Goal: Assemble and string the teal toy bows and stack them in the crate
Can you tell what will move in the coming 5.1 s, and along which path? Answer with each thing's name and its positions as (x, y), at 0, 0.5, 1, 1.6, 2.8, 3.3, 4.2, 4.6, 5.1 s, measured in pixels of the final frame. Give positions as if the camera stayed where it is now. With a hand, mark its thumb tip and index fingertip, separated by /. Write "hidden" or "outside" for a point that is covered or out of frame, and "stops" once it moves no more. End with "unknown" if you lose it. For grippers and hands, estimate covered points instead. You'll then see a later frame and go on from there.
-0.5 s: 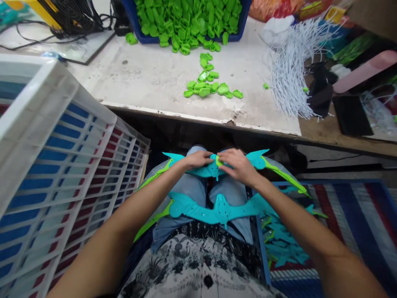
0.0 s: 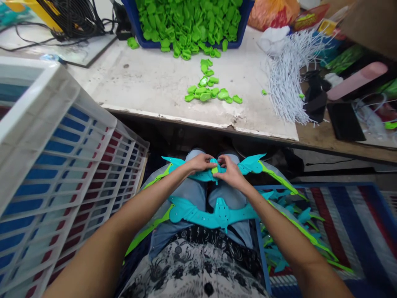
small green plastic cap: (238, 99) (236, 97) (251, 115) (222, 169) hidden hidden hidden hidden hidden
small green plastic cap: hidden hidden (229, 97) (229, 97) (229, 97) (223, 91) (225, 209) stops
left hand: (220, 165)/(216, 163) (219, 177)/(219, 163) (219, 169)/(215, 166) (226, 156)/(217, 165) (217, 173)/(220, 167) (223, 228)/(217, 203) (225, 204)/(222, 205) (231, 208)/(221, 206) (229, 206)/(221, 203)
right hand: (214, 173)/(215, 159) (234, 108)/(233, 107) (254, 112)/(257, 116) (224, 172)/(221, 167) (231, 133)/(229, 132) (220, 94)/(226, 92) (228, 217)/(222, 211) (224, 215)/(225, 201) (219, 214)/(220, 196)

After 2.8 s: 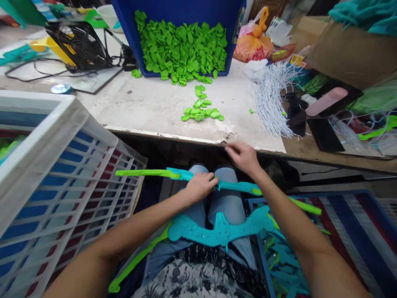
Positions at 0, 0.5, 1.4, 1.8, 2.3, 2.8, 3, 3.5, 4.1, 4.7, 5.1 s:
small green plastic cap: (220, 118) (215, 113) (223, 227) (223, 229) (221, 229) (222, 217) hidden hidden hidden hidden hidden
small green plastic cap: hidden hidden (221, 118) (221, 118) (221, 118) (221, 118) (217, 115) (243, 135) (219, 230) (218, 232) (217, 234)
left hand: (213, 188)/(217, 182) (223, 248)/(215, 220) (223, 220)/(220, 222) (228, 225)/(219, 223) (227, 223)/(219, 220) (222, 246)/(226, 219) (218, 234)/(222, 218) (221, 223)/(217, 219) (225, 217)/(218, 222) (223, 228)/(216, 221) (222, 229)/(220, 218)
right hand: (224, 149)/(222, 149) (212, 115)/(217, 113) (226, 235)/(220, 228) (222, 233)/(222, 217) (218, 232)/(218, 212) (229, 134)/(226, 131) (221, 119)/(220, 117) (242, 130)/(242, 125) (220, 240)/(215, 229) (217, 231)/(218, 212) (214, 234)/(217, 209)

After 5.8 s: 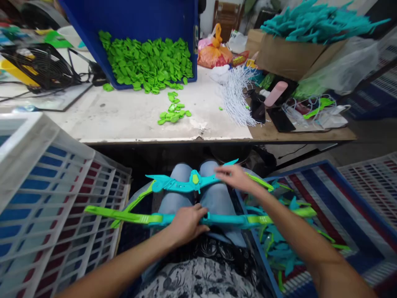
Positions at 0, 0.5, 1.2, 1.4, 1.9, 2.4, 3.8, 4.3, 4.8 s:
teal toy bow with green tips: (205, 219) (197, 204) stops
white string: hidden hidden (247, 163) (250, 172) (251, 185) (255, 179) (245, 185) (224, 227) hidden
white string: hidden hidden (252, 160) (258, 166) (254, 170) (259, 169) (252, 173) (256, 169) (259, 173)
left hand: (206, 225)/(208, 213) (191, 216)/(206, 209) (236, 179)/(234, 170) (257, 179)/(255, 182) (263, 211)/(263, 220) (264, 217)/(263, 219) (269, 215)/(270, 218) (196, 233)/(184, 244) unknown
right hand: (217, 174)/(211, 170) (232, 113)/(232, 111) (252, 147)/(255, 149) (259, 162)/(258, 165) (266, 206)/(262, 205) (284, 215)/(280, 216) (276, 212)/(273, 213) (280, 213)/(279, 223) (288, 212)/(285, 218)

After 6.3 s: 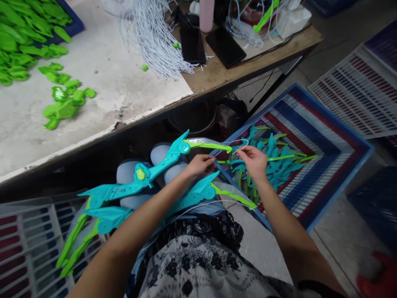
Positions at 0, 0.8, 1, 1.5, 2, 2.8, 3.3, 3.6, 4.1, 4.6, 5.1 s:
teal toy bow with green tips: (141, 175) (141, 175) (141, 175) (142, 174) (147, 176) (156, 160) (151, 164) (152, 163) (126, 182) (107, 194) (109, 196)
white string: (239, 144) (234, 143) (231, 141) (158, 163) (180, 179) (137, 190) (130, 186) (130, 186) (124, 191) (121, 195) (48, 185)
left hand: (216, 160)/(218, 162) (226, 154)/(229, 155) (228, 154)/(230, 156) (85, 181)/(87, 185) (147, 216)/(151, 218) outside/(23, 238) outside outside outside outside outside/(5, 241)
right hand: (238, 151)/(239, 149) (231, 152)/(229, 152) (228, 151)/(229, 148) (227, 149)/(234, 135) (151, 182)/(143, 173) (131, 173)/(130, 167) (131, 174)/(129, 168) (132, 174)/(130, 167) (70, 192)/(65, 187) outside outside

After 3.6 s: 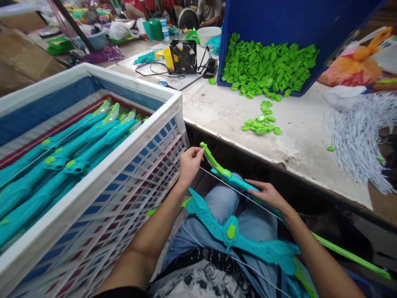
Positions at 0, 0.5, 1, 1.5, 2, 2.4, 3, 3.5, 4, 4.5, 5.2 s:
teal toy bow with green tips: (263, 198) (262, 202) (254, 199) (257, 204) (257, 200) (258, 202) (257, 203) (258, 204) (260, 204) (262, 207) (258, 208)
teal toy bow with green tips: (231, 233) (231, 233) (231, 233) (231, 233) (231, 233) (231, 233) (231, 233) (231, 233) (231, 233) (231, 233) (238, 227)
white string: (257, 204) (251, 205) (234, 202) (204, 149) (248, 198) (263, 208) (259, 210) (255, 217) (273, 257) (273, 263) (226, 255)
left hand: (204, 148)/(204, 152) (205, 153)/(202, 152) (202, 156)/(200, 155) (200, 163)/(205, 164) (193, 149)/(195, 151) (199, 152)/(197, 153) (198, 150)/(197, 153) (203, 155)/(201, 156) (203, 162)/(205, 163) (202, 167)/(203, 167) (188, 233)/(187, 235)
right hand: (248, 190)/(244, 180) (234, 171)/(230, 163) (205, 153)/(206, 156) (238, 105)/(237, 107) (199, 159)/(199, 161) (202, 153)/(200, 153) (199, 152)/(195, 150) (204, 153)/(203, 156) (205, 164)/(204, 167) (206, 165)/(205, 169) (174, 213)/(168, 200)

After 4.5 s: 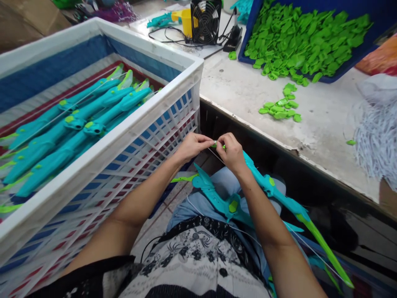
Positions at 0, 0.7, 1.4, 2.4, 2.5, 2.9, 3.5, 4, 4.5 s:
teal toy bow with green tips: (233, 208) (237, 204) (248, 236) (246, 241) (242, 244) (238, 244) (238, 245) (234, 241) (238, 254)
white string: hidden hidden (211, 239) (218, 233) (217, 233) (216, 234) (204, 151) (186, 151) (188, 151)
white string: (282, 221) (236, 213) (236, 213) (236, 213) (236, 213) (236, 213) (236, 213) (236, 213) hidden
left hand: (215, 142)/(216, 143) (192, 202)/(192, 204) (175, 169)/(176, 169) (183, 162)/(183, 155) (183, 161)/(183, 156) (179, 163)/(182, 158) (188, 166)/(195, 166) (183, 143)/(186, 143) (186, 148)/(185, 149)
right hand: (218, 142)/(218, 145) (181, 183)/(177, 171) (201, 182)/(198, 171) (198, 183)/(195, 173) (196, 178)/(193, 168) (182, 164)/(181, 165) (233, 119)/(233, 123) (187, 160)/(185, 161) (188, 147)/(185, 146)

